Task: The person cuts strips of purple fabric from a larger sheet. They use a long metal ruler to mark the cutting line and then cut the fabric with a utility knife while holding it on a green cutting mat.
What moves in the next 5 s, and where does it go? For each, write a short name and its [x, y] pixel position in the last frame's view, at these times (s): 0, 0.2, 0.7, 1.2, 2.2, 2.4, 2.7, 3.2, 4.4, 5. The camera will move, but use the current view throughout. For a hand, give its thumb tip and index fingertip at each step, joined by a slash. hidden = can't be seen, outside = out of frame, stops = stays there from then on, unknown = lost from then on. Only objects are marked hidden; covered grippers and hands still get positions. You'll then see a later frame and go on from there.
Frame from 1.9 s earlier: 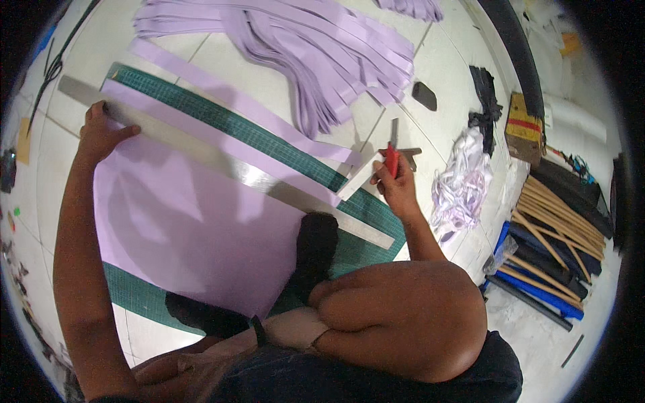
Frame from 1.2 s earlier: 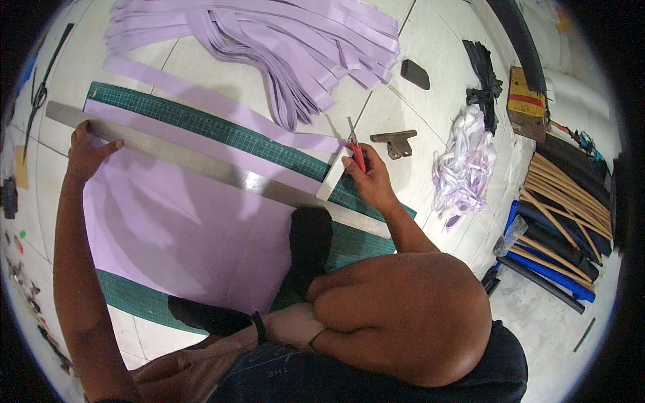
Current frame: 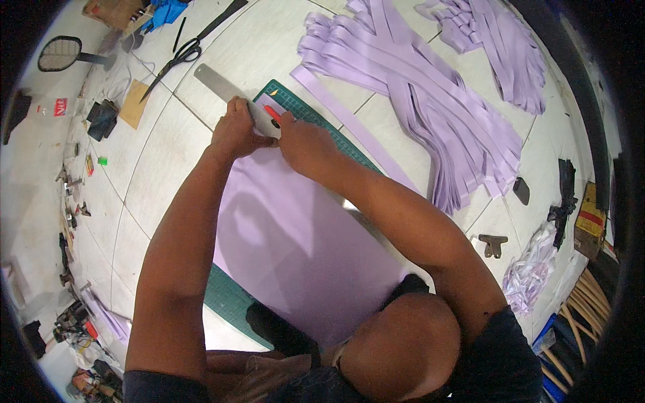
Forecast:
red utility knife: [272, 114] [270, 117] [320, 159] [433, 276] [279, 116] [272, 116] [269, 114] [397, 231] [275, 123] [272, 120]
long metal ruler: [321, 181] [338, 200] [318, 175] [348, 203] [334, 190] [330, 191] [328, 184] [344, 195] [338, 199] [330, 188]
left hand: [272, 146]/[239, 99] [273, 144]/[246, 94] [271, 142]/[263, 92] [262, 134]/[260, 91] [273, 144]/[245, 87] [274, 143]/[248, 88] [273, 144]/[261, 91] [261, 135]/[258, 88] [273, 145]/[250, 90] [272, 144]/[262, 93]
right hand: [283, 137]/[290, 129] [283, 140]/[291, 129] [337, 180]/[341, 169] [443, 291]/[444, 286] [295, 140]/[302, 132] [285, 139]/[293, 129] [286, 136]/[290, 128] [409, 252]/[412, 241] [291, 143]/[298, 137] [293, 141]/[296, 133]

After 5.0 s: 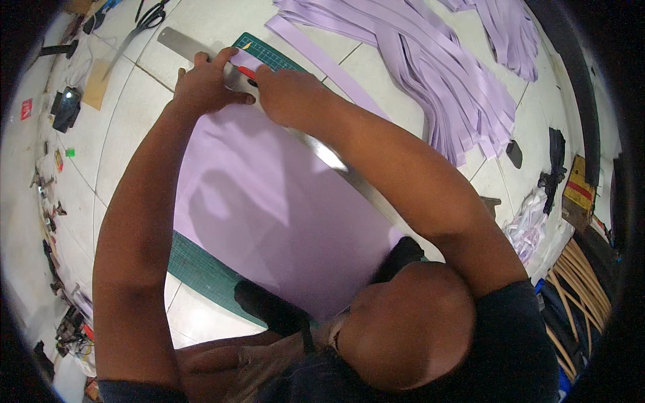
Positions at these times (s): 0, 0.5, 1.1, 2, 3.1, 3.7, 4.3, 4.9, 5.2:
red utility knife: [247, 74] [411, 217] [453, 220] [422, 211] [441, 243] [440, 253] [440, 253] [444, 259] [444, 258]
long metal ruler: [314, 146] [332, 157] [336, 164] [336, 164] [326, 146] [327, 152] stops
purple fabric strip: [337, 134] [337, 134] [356, 151] [335, 120] [379, 124] stops
left hand: [247, 102]/[235, 48] [232, 94]/[223, 45] [236, 65]/[221, 52] outside [223, 109]/[208, 82] [230, 106]/[212, 78] [238, 110]/[216, 79] [252, 112]/[224, 82] [256, 115]/[223, 82]
right hand: [271, 95]/[275, 87] [425, 235]/[424, 223] [440, 237]/[449, 231] [405, 226]/[419, 208] [425, 258]/[442, 246] [421, 263]/[438, 247] [426, 263]/[442, 257] [424, 267]/[441, 272] [424, 266]/[440, 271]

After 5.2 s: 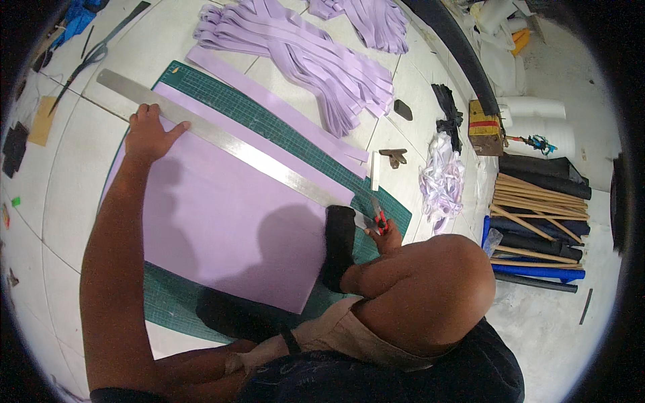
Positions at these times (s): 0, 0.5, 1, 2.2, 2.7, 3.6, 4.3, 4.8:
red utility knife: [379, 217] [378, 222] [392, 198] [368, 169] [367, 169] [355, 105] [193, 49] [193, 50]
long metal ruler: [242, 151] [258, 161] [249, 171] [254, 177] [256, 176] [232, 149] [196, 126] [198, 127]
small white measuring piece: [375, 170] [375, 170] [375, 170] [352, 186] [353, 186] [329, 134] [174, 80] [173, 82]
left hand: [183, 129]/[153, 107] [175, 132]/[145, 107] [171, 136]/[142, 109] [168, 138]/[139, 106] [170, 138]/[140, 105] [189, 140]/[151, 108] [197, 141]/[153, 110] [197, 141]/[155, 112]
right hand: [365, 230]/[382, 230] [365, 231]/[378, 224] [382, 200]/[389, 195] [357, 177]/[358, 167] [356, 177]/[358, 167] [340, 118]/[341, 110] [184, 64]/[196, 63] [182, 65]/[195, 63]

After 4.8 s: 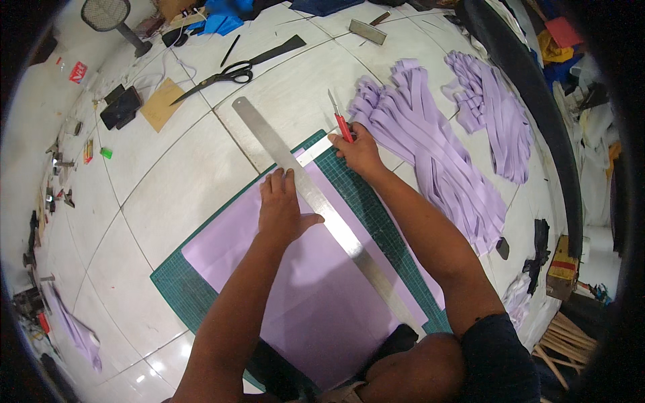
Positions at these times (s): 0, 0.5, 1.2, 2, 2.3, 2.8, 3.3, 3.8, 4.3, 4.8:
red utility knife: [343, 124] [340, 125] [380, 141] [447, 299] [447, 297] [447, 300] [473, 297] [353, 206] [305, 173] [333, 206]
long metal ruler: [326, 212] [325, 213] [333, 230] [347, 262] [345, 260] [348, 264] [346, 265] [340, 247] [342, 253] [331, 238]
small white measuring piece: [315, 150] [313, 151] [345, 163] [429, 308] [429, 308] [430, 308] [444, 318] stops
left hand: [319, 221]/[288, 173] [316, 223]/[286, 172] [309, 215]/[283, 168] [292, 204]/[274, 161] [288, 200]/[271, 156] [290, 202]/[271, 159] [278, 181]/[270, 154] [286, 189]/[268, 147] [292, 192]/[276, 138] [294, 189]/[296, 144]
right hand: [329, 136]/[341, 137] [329, 137]/[340, 139] [367, 153]/[372, 146] [440, 303]/[444, 296] [439, 301]/[443, 293] [439, 303]/[444, 295] [465, 299]/[469, 292] [362, 229]/[367, 220] [314, 194]/[317, 188] [346, 227]/[346, 217]

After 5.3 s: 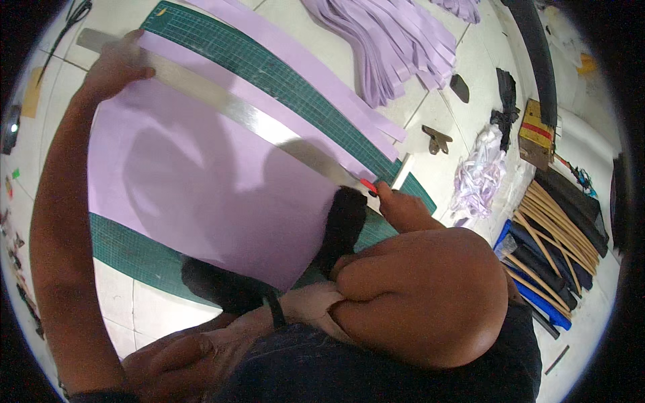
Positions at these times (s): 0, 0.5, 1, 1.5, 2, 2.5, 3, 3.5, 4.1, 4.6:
red utility knife: [369, 186] [409, 198] [165, 52] [145, 48] [262, 104] [397, 203] [219, 64] [150, 50] [212, 74] [396, 206]
long metal ruler: [247, 117] [241, 112] [232, 116] [229, 113] [237, 105] [247, 115] [214, 96] [227, 111] [226, 101] [254, 117]
left hand: [146, 72]/[140, 31] [149, 72]/[140, 29] [155, 78]/[127, 31] [154, 79]/[142, 30] [153, 73]/[145, 28] [146, 69]/[140, 26] [155, 77]/[130, 30] [154, 78]/[130, 27] [156, 73]/[147, 27] [148, 72]/[144, 28]
right hand: [384, 201]/[384, 193] [416, 210]/[417, 201] [185, 71]/[193, 62] [161, 63]/[164, 53] [286, 124]/[287, 114] [410, 222]/[411, 209] [237, 86]/[249, 77] [167, 63]/[174, 56] [232, 92]/[236, 80] [404, 215]/[403, 206]

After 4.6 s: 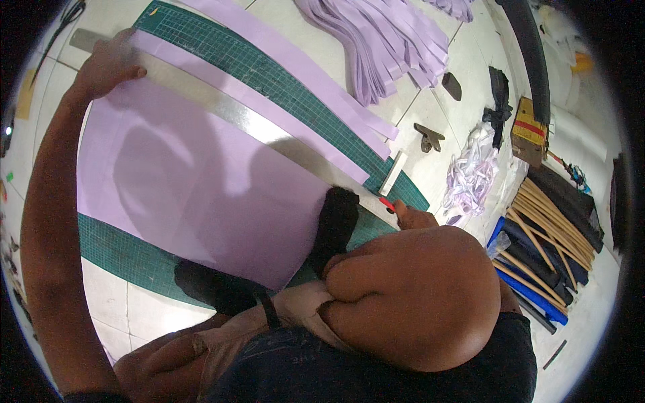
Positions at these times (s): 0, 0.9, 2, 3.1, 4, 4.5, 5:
red utility knife: [387, 204] [341, 148] [390, 141] [385, 192] [386, 204] stops
long metal ruler: [242, 118] [245, 130] [245, 130] [231, 114] [219, 121] [225, 121] [227, 122]
purple fabric strip: [257, 101] [236, 105] [282, 65] [291, 65] stops
left hand: [136, 74]/[133, 30] [129, 42]/[117, 44] outside [139, 102]/[113, 77] [148, 95]/[116, 73] [153, 96]/[122, 62] [149, 94]/[120, 59]
right hand: [394, 213]/[393, 203] [337, 168]/[352, 161] [372, 159]/[392, 145] [364, 207]/[380, 189] [367, 211]/[383, 211] stops

